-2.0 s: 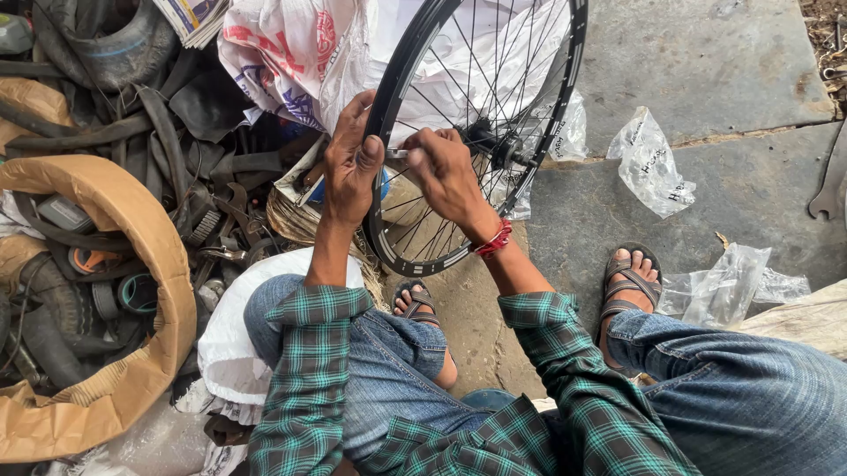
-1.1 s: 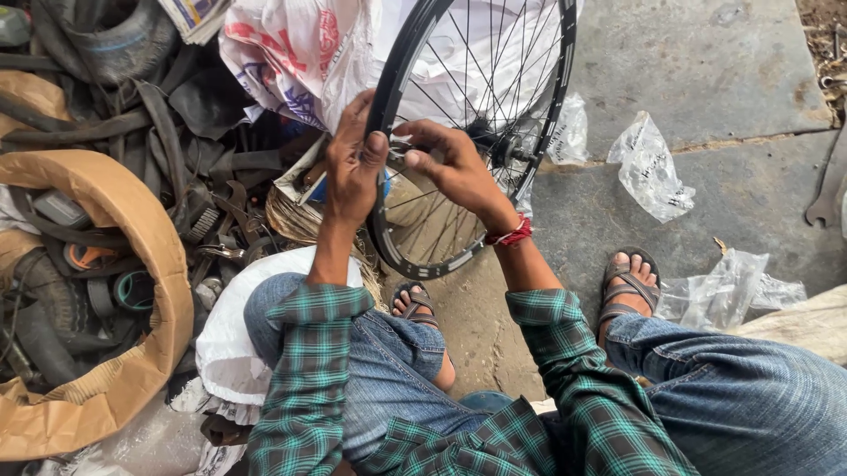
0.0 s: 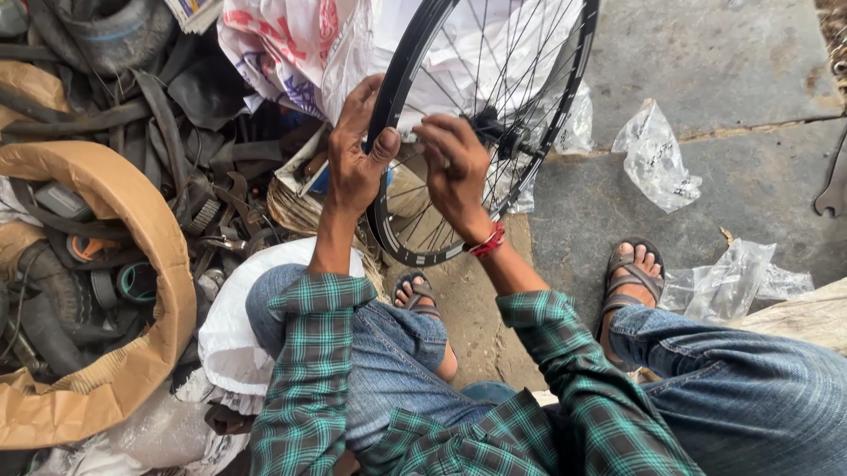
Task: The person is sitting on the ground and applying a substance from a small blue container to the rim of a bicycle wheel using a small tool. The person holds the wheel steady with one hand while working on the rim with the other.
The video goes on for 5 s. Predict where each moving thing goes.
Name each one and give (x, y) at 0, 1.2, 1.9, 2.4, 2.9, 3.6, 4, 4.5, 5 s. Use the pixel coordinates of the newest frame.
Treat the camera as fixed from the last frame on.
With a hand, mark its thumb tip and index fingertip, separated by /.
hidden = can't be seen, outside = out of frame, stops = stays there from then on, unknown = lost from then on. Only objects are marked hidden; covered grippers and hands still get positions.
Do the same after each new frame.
small round metal spoke wrench: (410, 139) (394, 160) (400, 169) (397, 163) (397, 166) (399, 166) (395, 165) stops
left hand: (392, 138)/(395, 89) (384, 134)/(391, 91) (391, 140)/(398, 86) (391, 138)/(399, 91) (388, 137)/(392, 85) (388, 133)/(399, 91) (388, 124)/(393, 87) (384, 123)/(387, 87) (380, 117)/(380, 82)
right hand: (421, 135)/(415, 126) (401, 174)/(401, 164) (407, 164)/(402, 154) (400, 181)/(403, 151) (397, 184)/(402, 160) (401, 178)/(399, 158) (389, 166)/(399, 151) (396, 180)/(396, 170) (404, 157)/(402, 141)

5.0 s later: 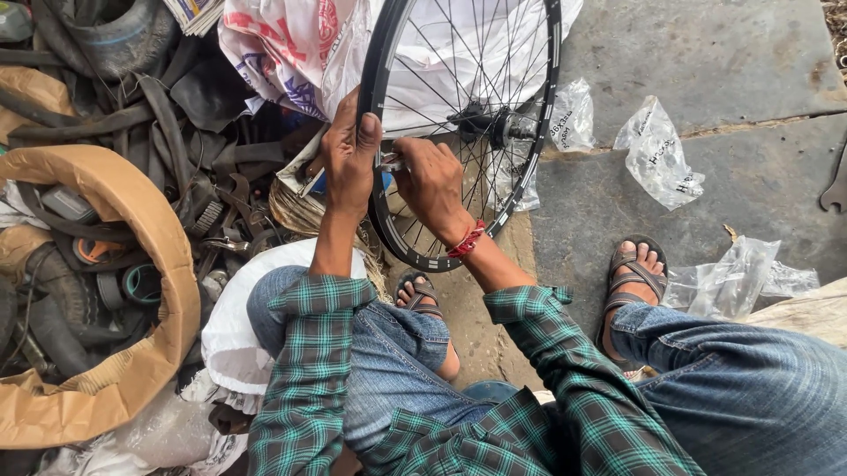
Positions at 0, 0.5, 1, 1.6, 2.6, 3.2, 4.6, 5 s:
black spoked bicycle wheel: (472, 119) (475, 118) (493, 133) (476, 128) (478, 129) stops
small round metal spoke wrench: (390, 160) (409, 146) (436, 100) (417, 128) (409, 126) (407, 133) (412, 129) (406, 123)
left hand: (375, 118)/(375, 84) (423, 171)/(391, 82) (431, 177)/(406, 89) (412, 161)/(385, 84) (415, 163)/(389, 85) (414, 163)/(389, 87) (409, 165)/(388, 88) (407, 161)/(387, 86)
right hand: (401, 158)/(398, 142) (409, 153)/(417, 149) (429, 96)/(437, 87) (419, 123)/(420, 102) (421, 125)/(405, 119) (414, 144)/(408, 122) (405, 146)/(399, 106) (399, 140)/(405, 108)

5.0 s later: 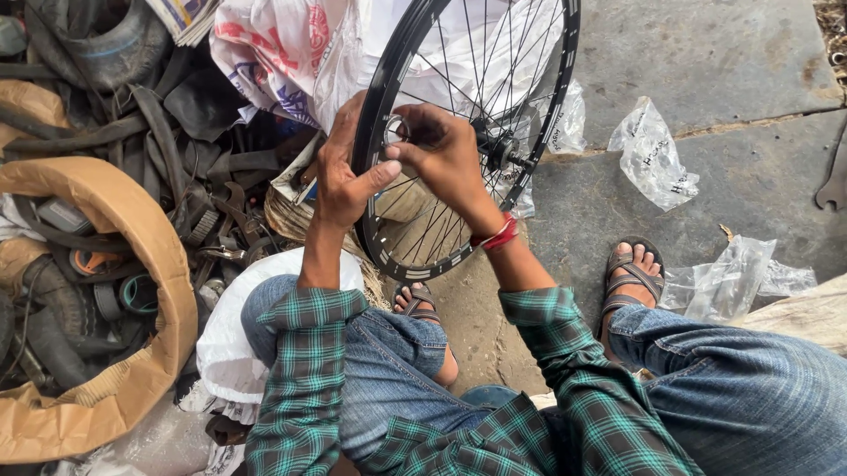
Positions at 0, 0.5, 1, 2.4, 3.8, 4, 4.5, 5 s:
small round metal spoke wrench: (396, 130) (397, 140) (423, 179) (379, 161) stops
left hand: (396, 168)/(375, 93) (391, 156)/(381, 95) (343, 151)/(365, 93) (352, 150)/(356, 89) (359, 146)/(364, 93) (357, 144)/(361, 91) (360, 150)/(368, 95) (355, 149)/(359, 93)
right hand: (388, 146)/(394, 114) (400, 146)/(411, 136) (406, 157)/(410, 152) (387, 168)/(386, 161) (383, 164)/(387, 160) (377, 176)/(389, 143) (391, 162)/(393, 146) (372, 174)/(383, 144)

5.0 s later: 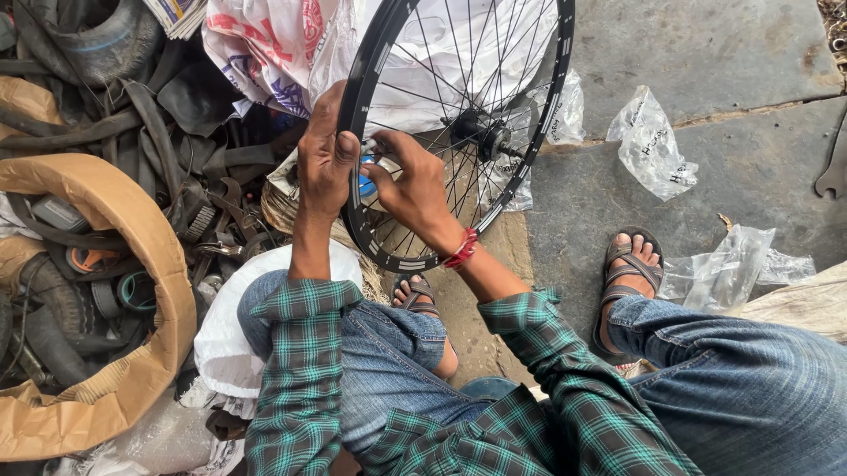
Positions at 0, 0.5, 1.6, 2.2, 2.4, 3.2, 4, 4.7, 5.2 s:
black spoked bicycle wheel: (466, 127) (471, 126) (473, 125) (477, 124) (479, 127) (465, 133) (457, 133) (477, 149) (461, 138)
small round metal spoke wrench: (372, 151) (374, 155) (373, 152) (378, 154) (379, 159) (386, 174) (381, 184) (391, 200) (384, 185)
left hand: (349, 142)/(352, 86) (355, 145)/(358, 91) (352, 143)/(357, 87) (357, 145)/(362, 90) (364, 146)/(371, 88) (368, 145)/(373, 85) (360, 149)/(362, 88) (385, 170)/(389, 110) (366, 151)/(370, 88)
right hand: (367, 168)/(377, 137) (380, 155)/(393, 164) (367, 168)/(367, 122) (371, 160)/(388, 149) (376, 168)/(389, 164) (391, 189)/(392, 186) (387, 198)/(379, 194) (401, 199)/(400, 194) (380, 192)/(385, 175)

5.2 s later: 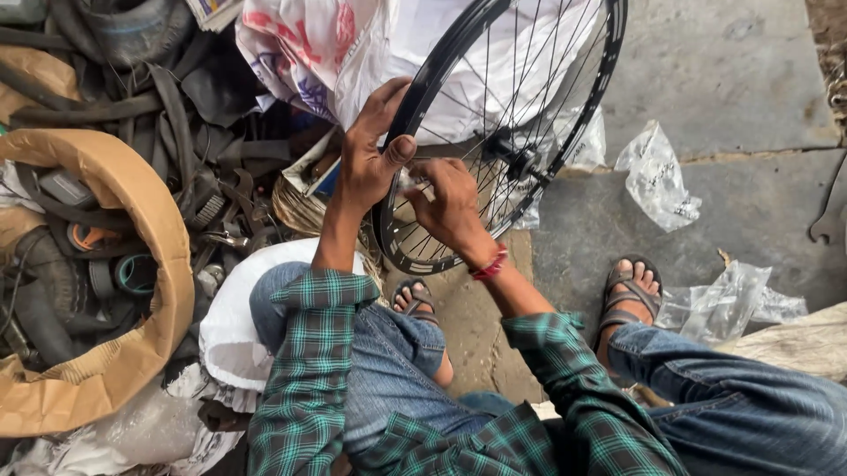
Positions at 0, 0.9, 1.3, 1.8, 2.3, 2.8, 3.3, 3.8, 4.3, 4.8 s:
black spoked bicycle wheel: (500, 143) (504, 140) (495, 140) (493, 151) (490, 149) (482, 149) (485, 151) stops
small round metal spoke wrench: (412, 182) (411, 181) (412, 180) (436, 105) (435, 119) (454, 132) (413, 132) (414, 137) (425, 145) (415, 139)
right hand: (406, 189)/(414, 173) (415, 175)/(418, 166) (397, 205)/(397, 161) (421, 129)/(446, 94) (427, 144)/(441, 133) (447, 129)/(451, 122) (419, 147)/(417, 134) (425, 142)/(413, 132) (413, 143)/(446, 123) (423, 152)/(434, 119)

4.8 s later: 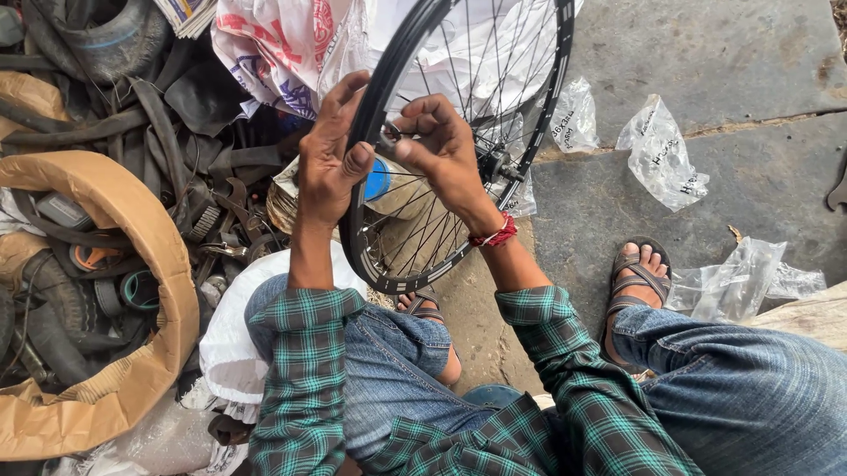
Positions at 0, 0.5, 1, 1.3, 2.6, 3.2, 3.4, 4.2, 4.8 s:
small round metal spoke wrench: (390, 135) (397, 139) (394, 133) (405, 145) (402, 161) (378, 168) (375, 169) (384, 174) (384, 171)
right hand: (398, 147)/(408, 113) (388, 146)/(401, 141) (387, 151)/(396, 108) (391, 144)/(405, 115) (399, 174)/(407, 163) (387, 165)/(379, 155) (382, 177)/(380, 167) (376, 165)/(382, 155) (387, 174)/(395, 168)

